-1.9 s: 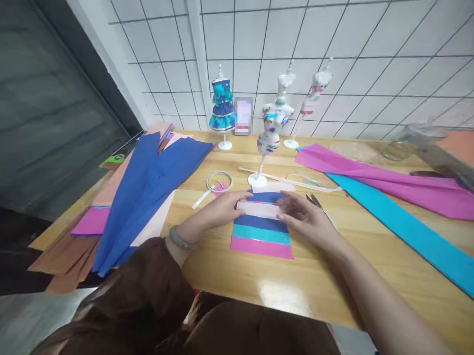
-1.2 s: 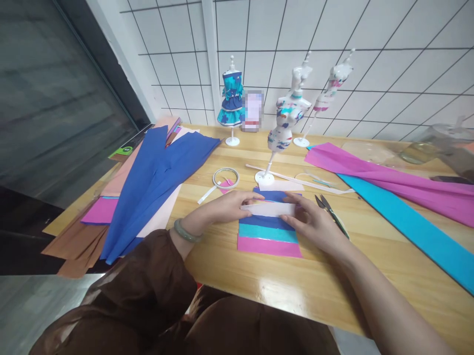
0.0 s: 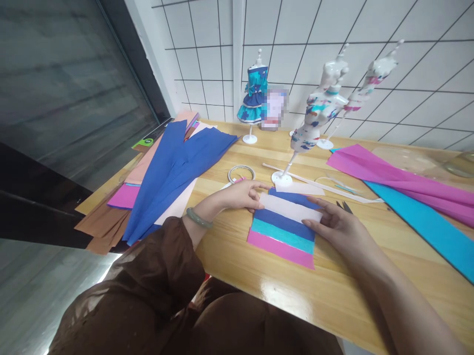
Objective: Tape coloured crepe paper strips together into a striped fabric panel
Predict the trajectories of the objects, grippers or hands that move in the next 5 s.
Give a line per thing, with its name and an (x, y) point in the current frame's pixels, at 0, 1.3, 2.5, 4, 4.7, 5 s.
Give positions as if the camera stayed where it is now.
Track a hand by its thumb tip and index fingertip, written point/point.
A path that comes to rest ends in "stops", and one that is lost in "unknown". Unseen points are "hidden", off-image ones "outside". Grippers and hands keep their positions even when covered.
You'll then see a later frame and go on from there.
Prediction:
pale pink crepe paper strip: (289, 209) (288, 211) (294, 232) stops
thin white tape strip: hidden hidden hidden (368, 207) (386, 205) (380, 199)
left hand: (264, 209)/(272, 189) (265, 211)/(274, 196) (271, 215)/(270, 202) (370, 223)/(352, 226) (388, 221)/(372, 219) (366, 168)/(363, 186)
right hand: (306, 219)/(306, 199) (311, 224)/(304, 203) (361, 223)/(358, 213) (394, 209)/(379, 192) (453, 214)/(427, 189) (424, 212)/(406, 214)

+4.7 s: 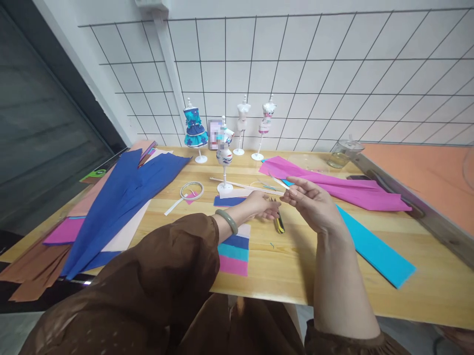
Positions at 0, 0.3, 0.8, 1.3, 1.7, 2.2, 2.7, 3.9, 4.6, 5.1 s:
striped crepe paper panel: (234, 250) (234, 250) (234, 250) (234, 250) (231, 252) (226, 250) (218, 249) (207, 240) (218, 230) (218, 230)
pale pink crepe paper strip: (243, 231) (243, 231) (243, 231) (243, 231) (230, 229) (234, 232) (230, 242) (216, 251) (219, 245) (219, 245)
thin white tape strip: (276, 194) (264, 191) (239, 194) (232, 201) (237, 198) (223, 216) (222, 210) (221, 230) (229, 251) (219, 264)
left hand: (284, 205)/(279, 206) (254, 172)/(260, 184) (226, 196)/(222, 202) (221, 215)/(221, 222) (223, 249)/(221, 243) (220, 296)/(224, 284) (198, 270)/(197, 253) (188, 241)/(197, 225) (208, 231)/(214, 246) (206, 261)/(201, 273)
right hand: (291, 192)/(287, 180) (278, 194)/(277, 197) (259, 206)/(256, 206) (246, 208)/(245, 212) (246, 208)/(246, 215) (234, 223)/(232, 226) (234, 220)/(234, 228) (232, 237)/(224, 228) (254, 261)/(243, 249) (251, 265)/(228, 257)

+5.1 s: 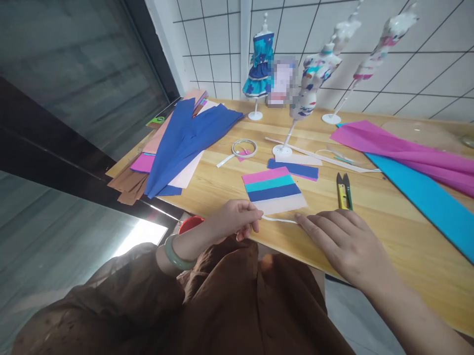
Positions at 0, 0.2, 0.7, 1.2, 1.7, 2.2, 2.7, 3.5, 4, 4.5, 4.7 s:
thin white tape strip: (279, 220) (279, 221) (279, 224) (274, 224) (280, 214) (279, 213) (280, 217) (279, 208) stops
left hand: (265, 214)/(257, 223) (265, 220)/(259, 225) (266, 221)/(260, 228) (253, 215)/(247, 222) (251, 213)/(246, 221) (251, 214)/(247, 222) (250, 219)/(247, 226) (250, 210)/(249, 218) stops
right hand: (317, 232)/(294, 217) (316, 233)/(294, 218) (314, 232)/(298, 220) (313, 241)/(310, 223) (318, 219)/(302, 226) (309, 211)/(302, 227) (312, 215)/(312, 230) (308, 205)/(308, 213) stops

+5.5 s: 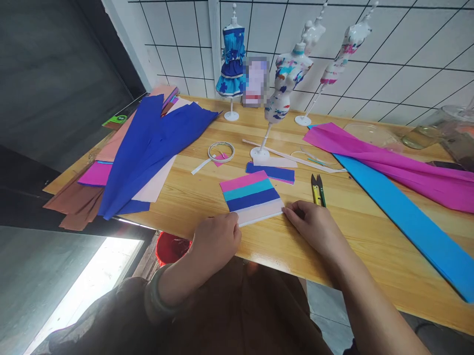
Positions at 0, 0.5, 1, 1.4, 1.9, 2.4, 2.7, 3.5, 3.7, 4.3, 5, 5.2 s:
left hand: (233, 225)/(232, 231) (233, 226)/(232, 232) (234, 225)/(233, 230) (232, 226)/(227, 236) (213, 224)/(219, 218) (226, 238)/(240, 227) (221, 237)/(237, 225) (219, 235)/(237, 226) (220, 235)/(236, 227) (219, 234)/(236, 225) (226, 240)/(243, 231) (227, 240)/(244, 232)
right hand: (286, 210)/(289, 219) (286, 210)/(291, 220) (285, 209)/(292, 219) (287, 208)/(297, 220) (256, 245)/(250, 236) (244, 246)/(234, 238) (271, 239)/(268, 233) (278, 232)/(280, 218) (257, 237)/(255, 223) (272, 234)/(276, 234) (280, 230)/(278, 225) (271, 231)/(268, 219)

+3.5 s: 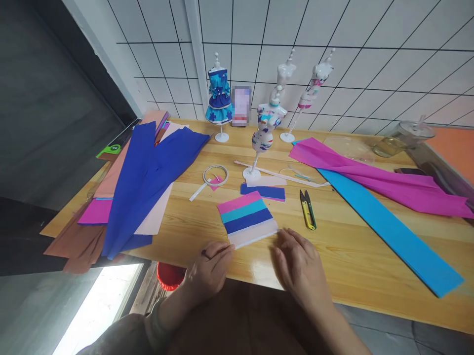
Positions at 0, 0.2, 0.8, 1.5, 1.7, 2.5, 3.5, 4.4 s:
striped crepe paper panel: (247, 219) (247, 219) (247, 219) (247, 219) (247, 219) (248, 220) (233, 211) (239, 214)
pale pink crepe paper strip: (253, 233) (253, 233) (253, 233) (253, 233) (253, 233) (253, 235) (235, 224) (236, 217)
patterned white mini mannequin: (266, 129) (266, 129) (266, 129) (266, 129) (266, 129) (266, 129) (265, 129) (271, 111)
short pale pink paper piece: (266, 181) (266, 181) (266, 181) (266, 181) (266, 181) (266, 181) hidden (257, 164)
left hand: (223, 262)/(238, 252) (223, 262)/(237, 253) (222, 262)/(237, 252) (229, 267)/(244, 257) (231, 267)/(245, 257) (229, 217)/(224, 206) (215, 205)/(221, 198) (223, 205)/(228, 205)
right hand: (276, 252)/(276, 239) (258, 260)/(254, 246) (270, 254)/(274, 254) (277, 251)/(275, 246) (269, 252)/(265, 240) (261, 203)/(261, 190) (252, 173)/(253, 169) (257, 155)/(258, 153)

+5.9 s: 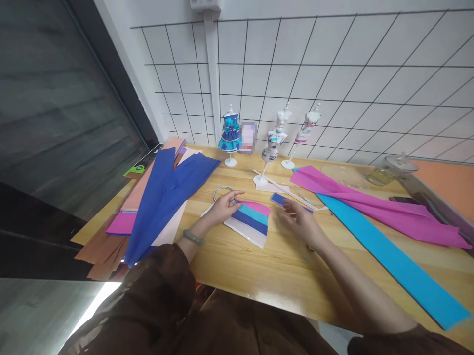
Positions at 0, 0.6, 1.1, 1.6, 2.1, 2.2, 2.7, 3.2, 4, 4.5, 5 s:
striped crepe paper panel: (249, 222) (258, 216) (263, 213) stops
pale pink crepe paper strip: (245, 233) (255, 229) (265, 225) (275, 224) stops
left hand: (242, 205)/(244, 193) (247, 201)/(247, 188) (243, 207)/(242, 191) (246, 227)/(248, 229) stops
right hand: (282, 214)/(283, 201) (274, 211)/(272, 207) (279, 206)/(278, 195) (252, 228)/(249, 231) (250, 229)/(248, 230) (250, 229)/(248, 230) (251, 231)/(246, 231) stops

